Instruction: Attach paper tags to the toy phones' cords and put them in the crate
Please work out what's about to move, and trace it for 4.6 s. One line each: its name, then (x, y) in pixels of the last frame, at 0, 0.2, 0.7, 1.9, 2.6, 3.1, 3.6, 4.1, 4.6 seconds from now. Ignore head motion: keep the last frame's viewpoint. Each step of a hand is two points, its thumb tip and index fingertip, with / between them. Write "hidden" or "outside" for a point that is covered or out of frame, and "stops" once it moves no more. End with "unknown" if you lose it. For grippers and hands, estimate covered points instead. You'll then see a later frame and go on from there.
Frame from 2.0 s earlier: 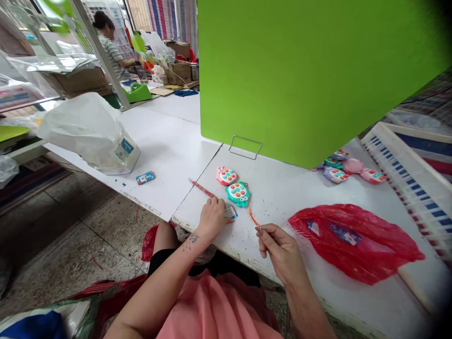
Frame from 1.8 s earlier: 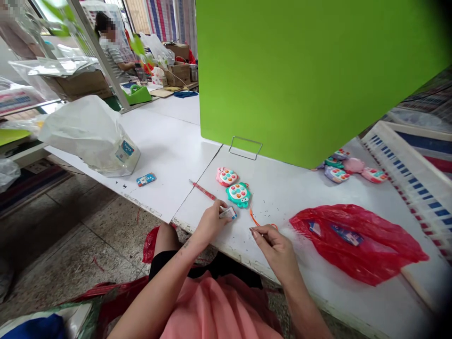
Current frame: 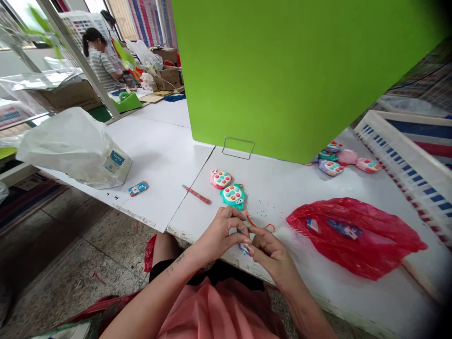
green turtle toy phone: (234, 196) (234, 196) (234, 196) (234, 198) (239, 221) (235, 218) (233, 218) (233, 219) (232, 222)
blue and white paper tag: (244, 248) (252, 247) (262, 243) (246, 247) (239, 250) (236, 248) hidden hidden hidden
left hand: (252, 239)/(250, 238) (261, 237)/(259, 238) (268, 231)/(264, 231) (241, 210)/(239, 214) (239, 229)/(240, 234) (232, 229)/(234, 230) (237, 243)/(244, 244) (237, 248)/(239, 251) (222, 235)/(226, 236)
right hand: (249, 245)/(246, 231) (260, 242)/(256, 229) (265, 241)/(260, 238) (248, 239)/(247, 244) (238, 238)/(239, 243) (235, 236)/(235, 239) (237, 233)/(236, 235) (234, 238)/(232, 238) (235, 238)/(230, 238)

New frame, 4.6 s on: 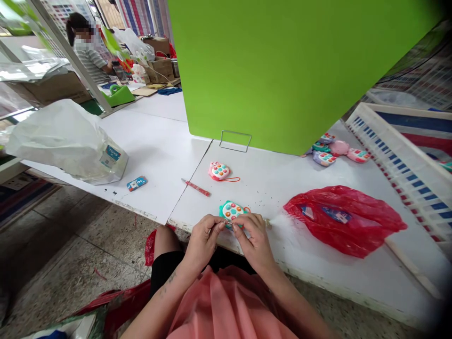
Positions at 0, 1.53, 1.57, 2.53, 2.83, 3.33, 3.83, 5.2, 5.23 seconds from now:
bundle of clear plastic tag fasteners: (273, 221) (273, 221) (273, 221) (267, 224) (248, 220) (240, 218) hidden hidden hidden
left hand: (223, 224)/(227, 225) (227, 228)/(228, 237) (227, 228)/(228, 237) (250, 224)/(253, 215) (243, 221)/(245, 221) (239, 218)/(241, 219) (226, 213)/(230, 212) (310, 227)/(323, 232) (315, 227)/(329, 232)

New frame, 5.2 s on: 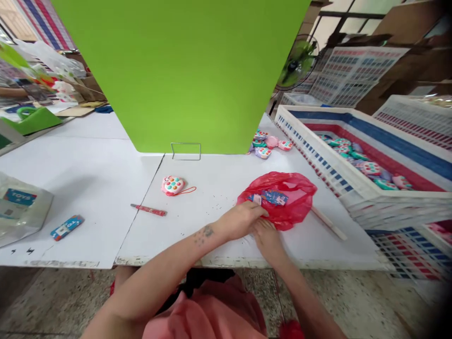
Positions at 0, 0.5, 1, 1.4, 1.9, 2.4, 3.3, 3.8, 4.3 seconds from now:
blue and white paper tag: hidden hidden hidden hidden (187, 205) (184, 205) (186, 227) (192, 229) (199, 261)
stack of blue paper tags: (275, 198) (283, 198) (279, 192) (251, 181) (192, 218) (187, 224) stops
left hand: (257, 218)/(267, 218) (279, 206)/(278, 200) (278, 194)/(282, 194) (248, 185)/(251, 184) (188, 204)/(189, 213) (186, 209)/(189, 206) (189, 235)/(196, 224) (191, 244)/(196, 219) (190, 260)/(192, 259)
right hand: (256, 227)/(248, 224) (253, 227)/(245, 225) (253, 228)/(245, 227) (253, 229)/(246, 227) (252, 228)/(245, 220) (226, 226)/(224, 222) (192, 231)/(190, 223) (196, 228)/(195, 223) (198, 249)/(193, 247)

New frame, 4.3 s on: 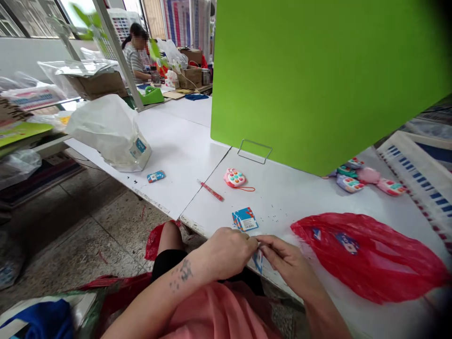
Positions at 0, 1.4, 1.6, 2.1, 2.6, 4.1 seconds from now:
pink toy phone: (234, 178) (291, 237) (288, 256) (281, 266) (277, 255) (274, 233)
blue and white paper tag: (258, 259) (298, 221) (300, 227) (293, 229) (299, 227) hidden
left hand: (249, 252)/(250, 253) (288, 258)/(317, 241) (296, 284)/(300, 236) (266, 253)/(270, 257) (266, 239)/(263, 248) (279, 258)/(283, 259)
right hand: (261, 247)/(253, 242) (305, 226)/(301, 228) (305, 230)/(301, 230) (295, 231)/(292, 234) (300, 232)/(295, 230) (272, 238)/(269, 242)

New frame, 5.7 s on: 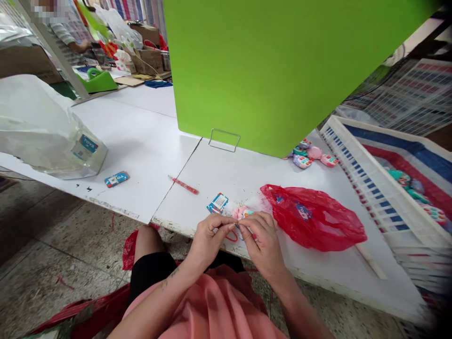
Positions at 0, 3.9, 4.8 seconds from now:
green turtle toy phone: hidden (272, 153) (248, 154)
left hand: (234, 225)/(237, 223) (237, 228)/(248, 217) (242, 228)/(248, 216)
right hand: (244, 227)/(237, 227) (270, 168)/(273, 163) unknown

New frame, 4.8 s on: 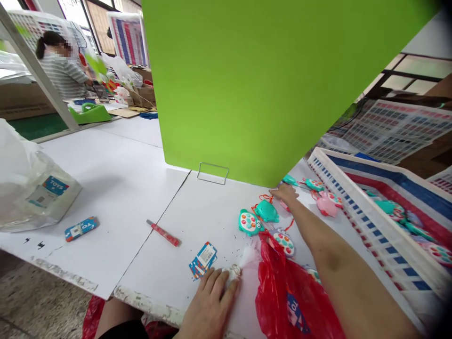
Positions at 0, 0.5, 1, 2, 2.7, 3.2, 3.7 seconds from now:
red plastic bag: (295, 299) (295, 299) (295, 299) (368, 320) (378, 322) stops
purple toy phone: hidden (292, 191) (266, 199) (247, 195) stops
purple toy phone: (313, 276) (313, 276) (313, 276) (313, 276) (293, 238) (261, 224) (261, 224)
left hand: (232, 301)/(239, 281) (227, 297)/(238, 281) (224, 298)/(238, 282) (221, 301)/(236, 288) (223, 306)/(237, 293) stops

